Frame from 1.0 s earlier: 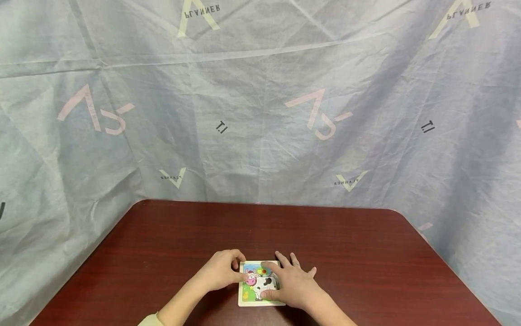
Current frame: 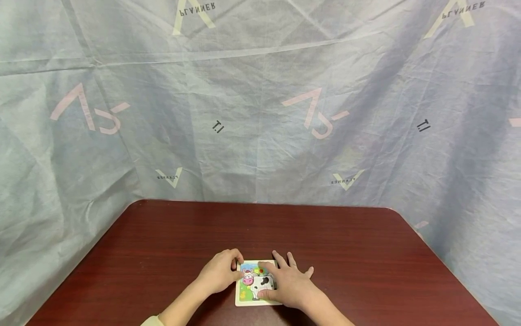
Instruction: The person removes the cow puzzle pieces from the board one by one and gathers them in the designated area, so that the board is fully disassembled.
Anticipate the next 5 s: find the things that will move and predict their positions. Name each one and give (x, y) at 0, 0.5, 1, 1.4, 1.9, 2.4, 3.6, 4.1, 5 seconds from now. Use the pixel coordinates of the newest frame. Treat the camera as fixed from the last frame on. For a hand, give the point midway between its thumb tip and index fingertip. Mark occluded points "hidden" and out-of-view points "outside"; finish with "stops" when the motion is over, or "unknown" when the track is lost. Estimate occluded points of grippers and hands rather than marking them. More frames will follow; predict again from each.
blue and pink corner puzzle piece: (247, 267) (247, 267) (246, 266) (238, 261) (217, 258) (200, 259) (181, 264) stops
left hand: (246, 271) (246, 269) (246, 265) (238, 258) (217, 255) (200, 256) (181, 260) (181, 260) (199, 251)

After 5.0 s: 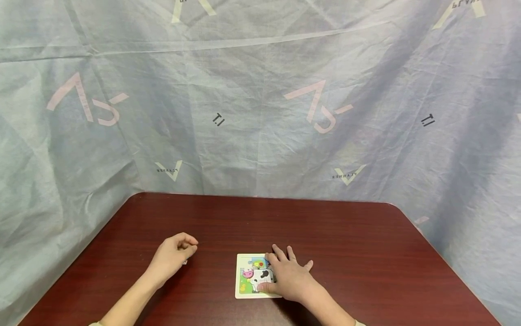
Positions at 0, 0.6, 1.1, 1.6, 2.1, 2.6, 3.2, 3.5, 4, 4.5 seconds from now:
blue, green and orange puzzle piece: (258, 263) (258, 263) (258, 263) (258, 263) (260, 263) (259, 263) (259, 262) (259, 263) (255, 260) (239, 256)
left hand: (200, 246) (238, 254) (253, 262) (256, 266) (256, 267) (255, 264) (256, 263) (255, 263) (252, 260) (236, 257)

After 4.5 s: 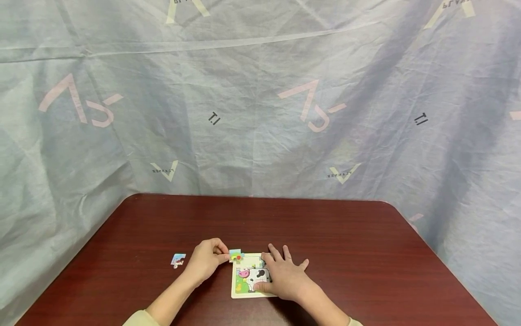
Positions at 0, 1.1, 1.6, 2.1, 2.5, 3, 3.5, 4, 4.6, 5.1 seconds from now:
blue, green and orange puzzle piece: (235, 255) (206, 256) (198, 256) stops
left hand: (232, 256) (201, 255) (195, 255) (193, 257) (196, 256) (211, 258) (231, 260) (248, 261) (258, 262) (261, 262)

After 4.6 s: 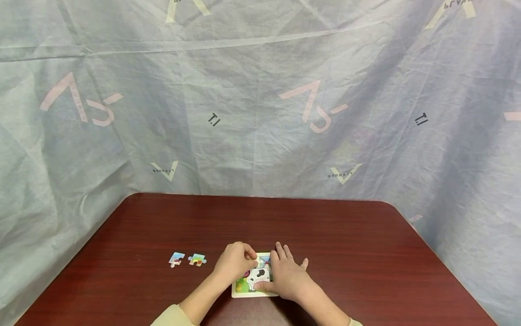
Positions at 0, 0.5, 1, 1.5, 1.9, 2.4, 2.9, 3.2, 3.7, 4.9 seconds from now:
blue corner puzzle piece with cow tail: (265, 261) (265, 261) (266, 260) (265, 259) (266, 259) (264, 258) (250, 255) (239, 254) (224, 255) (215, 260)
left hand: (259, 262) (261, 263) (263, 262) (265, 260) (266, 260) (263, 258) (250, 254) (239, 253) (224, 254) (214, 257)

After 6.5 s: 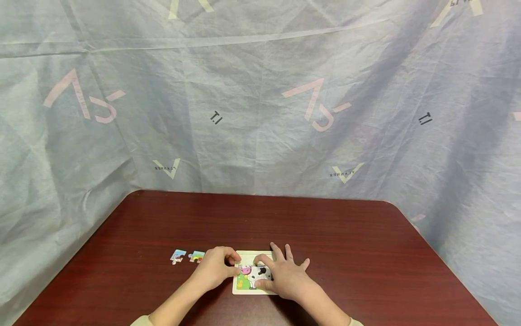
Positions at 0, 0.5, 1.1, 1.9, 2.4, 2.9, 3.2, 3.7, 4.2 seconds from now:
pink cow snout puzzle piece: (245, 270) (245, 270) (246, 270) (245, 270) (245, 269) (241, 267) (233, 265) (216, 263) (197, 265)
left hand: (243, 268) (246, 271) (245, 271) (245, 266) (242, 265) (239, 262) (233, 259) (216, 257) (199, 258)

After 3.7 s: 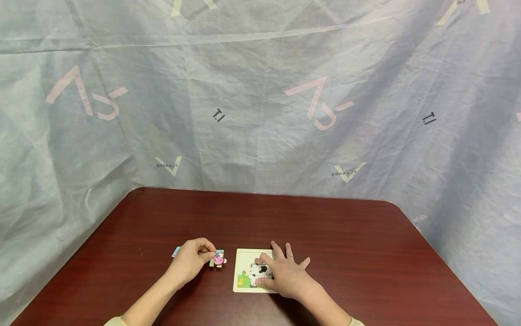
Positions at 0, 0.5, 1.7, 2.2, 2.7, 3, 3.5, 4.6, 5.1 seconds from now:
pink cow snout puzzle piece: (217, 261) (199, 263) (168, 270) stops
left hand: (217, 255) (200, 256) (171, 263) (170, 263) (174, 254) (186, 249) (222, 250) (260, 267) (261, 266)

